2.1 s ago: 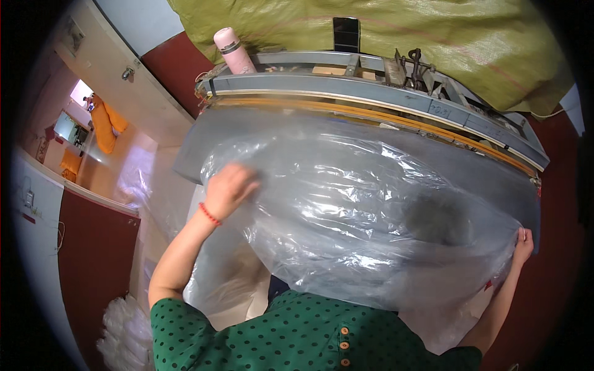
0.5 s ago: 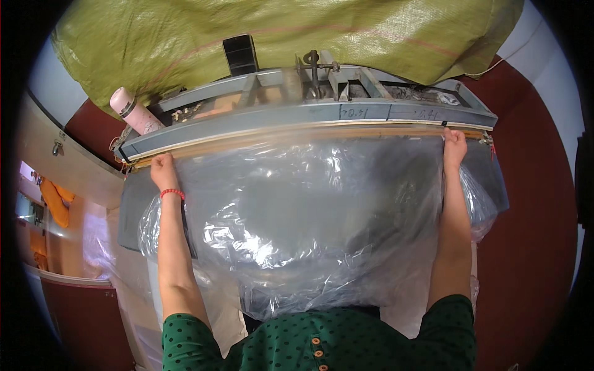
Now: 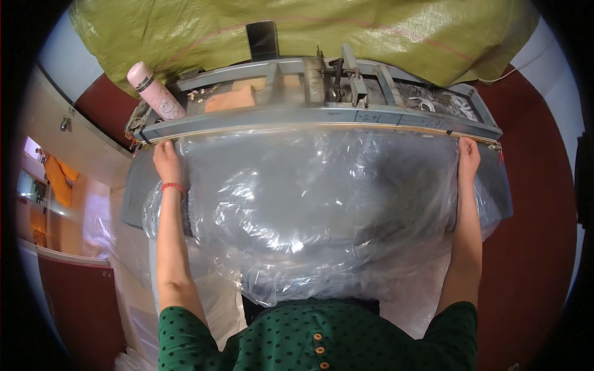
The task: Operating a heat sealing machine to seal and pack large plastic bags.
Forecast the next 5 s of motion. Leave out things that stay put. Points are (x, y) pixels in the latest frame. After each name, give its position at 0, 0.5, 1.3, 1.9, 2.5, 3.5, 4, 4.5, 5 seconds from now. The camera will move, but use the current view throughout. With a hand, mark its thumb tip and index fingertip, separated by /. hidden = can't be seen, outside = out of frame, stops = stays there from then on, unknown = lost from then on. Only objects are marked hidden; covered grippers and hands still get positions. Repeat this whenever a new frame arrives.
large clear plastic bag: (316, 209) (308, 252) (283, 276) (284, 208) (317, 221) (359, 229) (356, 243) (316, 250) (309, 225)
left hand: (168, 143)/(164, 142) (211, 200)/(223, 199) (147, 237)/(142, 228) (127, 207)/(121, 206) (128, 195)/(122, 191) (357, 301)/(365, 281) (316, 318)/(314, 307) (139, 269)/(136, 266) (211, 210)/(212, 188)
right hand: (464, 140)/(464, 142) (455, 169)/(455, 163) (549, 168)/(541, 168) (496, 182)/(498, 188) (490, 172)/(491, 176) stops

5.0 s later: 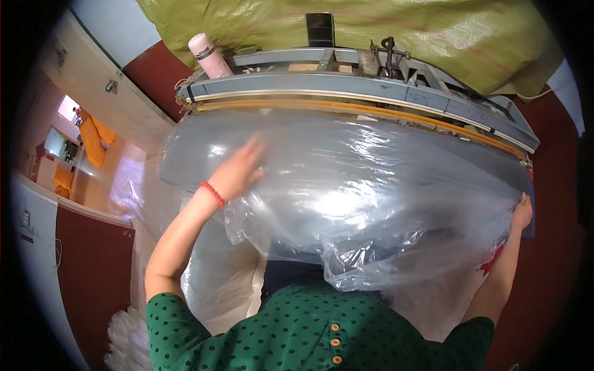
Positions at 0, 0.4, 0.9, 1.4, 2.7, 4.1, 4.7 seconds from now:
large clear plastic bag: (348, 204) (347, 196) (362, 208) (390, 184) (301, 200) (333, 209) (351, 211)
left hand: (259, 169)/(264, 148) (268, 132)/(264, 119) (275, 133)/(270, 132) (224, 109)/(226, 113) (194, 181)/(190, 169) (238, 143)/(235, 136) (252, 135)/(245, 134)
right hand: (525, 193)/(524, 198) (527, 197)/(527, 200) (550, 226)/(548, 220) (509, 155)/(508, 158) (427, 135)/(431, 141) (503, 197)/(504, 202) (512, 211)/(511, 217)

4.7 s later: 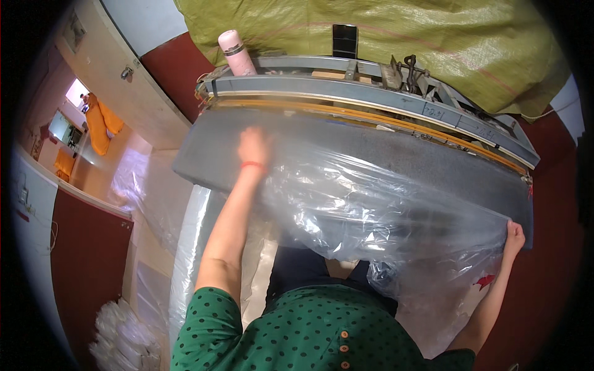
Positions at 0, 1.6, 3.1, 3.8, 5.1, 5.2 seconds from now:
large clear plastic bag: (376, 209) (415, 211) (431, 289) stops
large clear plastic bag: hidden hidden (202, 230) (189, 244) (223, 241) (227, 239)
left hand: (270, 135)/(264, 135) (229, 197)/(229, 195) (197, 215)/(196, 208) (191, 237)/(189, 236) (221, 217)/(224, 216) (224, 219)/(225, 219)
right hand: (511, 221)/(510, 228) (481, 256)/(484, 260) (486, 273)/(490, 267) (322, 246)/(315, 232) (282, 241)/(280, 224) (273, 235)/(271, 211)

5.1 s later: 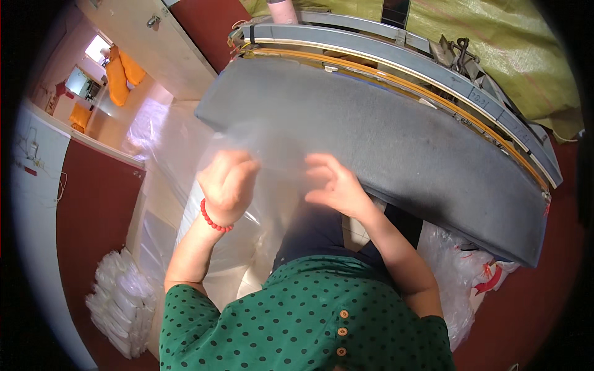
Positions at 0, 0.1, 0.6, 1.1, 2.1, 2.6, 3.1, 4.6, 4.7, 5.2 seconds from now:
large clear plastic bag: (246, 190) (250, 190) (259, 193) (303, 190) (359, 232) (340, 162) (362, 185) (334, 170) stops
large clear plastic bag: hidden hidden hidden hidden hidden hidden hidden (184, 238) (187, 248) (190, 250)
left hand: (248, 163)/(253, 162) (251, 166)/(253, 165) (230, 148)/(235, 145) (286, 158)/(277, 154) (232, 183)/(235, 180) (143, 50)/(140, 51) (241, 87)/(234, 78) (181, 246)/(173, 248) (178, 274)/(176, 278) (169, 298)/(170, 295)
right hand: (310, 199)/(309, 181) (301, 192)/(301, 166) (334, 201)/(337, 201) (425, 198)/(417, 197) (548, 257)/(546, 253) (533, 222)/(532, 229) (524, 241)/(525, 249) (525, 168)/(533, 161) (518, 154)/(526, 145) (511, 148)/(518, 137)

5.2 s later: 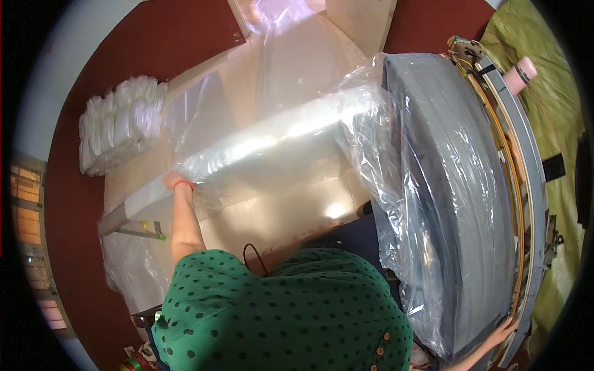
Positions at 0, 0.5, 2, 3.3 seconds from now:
large clear plastic bag: (241, 144) (386, 143) (452, 305) (435, 214)
left hand: (179, 165)/(183, 164) (480, 167)/(476, 167) (494, 233)/(490, 233) (454, 104)/(468, 92)
right hand: (513, 317)/(521, 316) (438, 219)/(444, 195) outside (477, 362)/(476, 364)

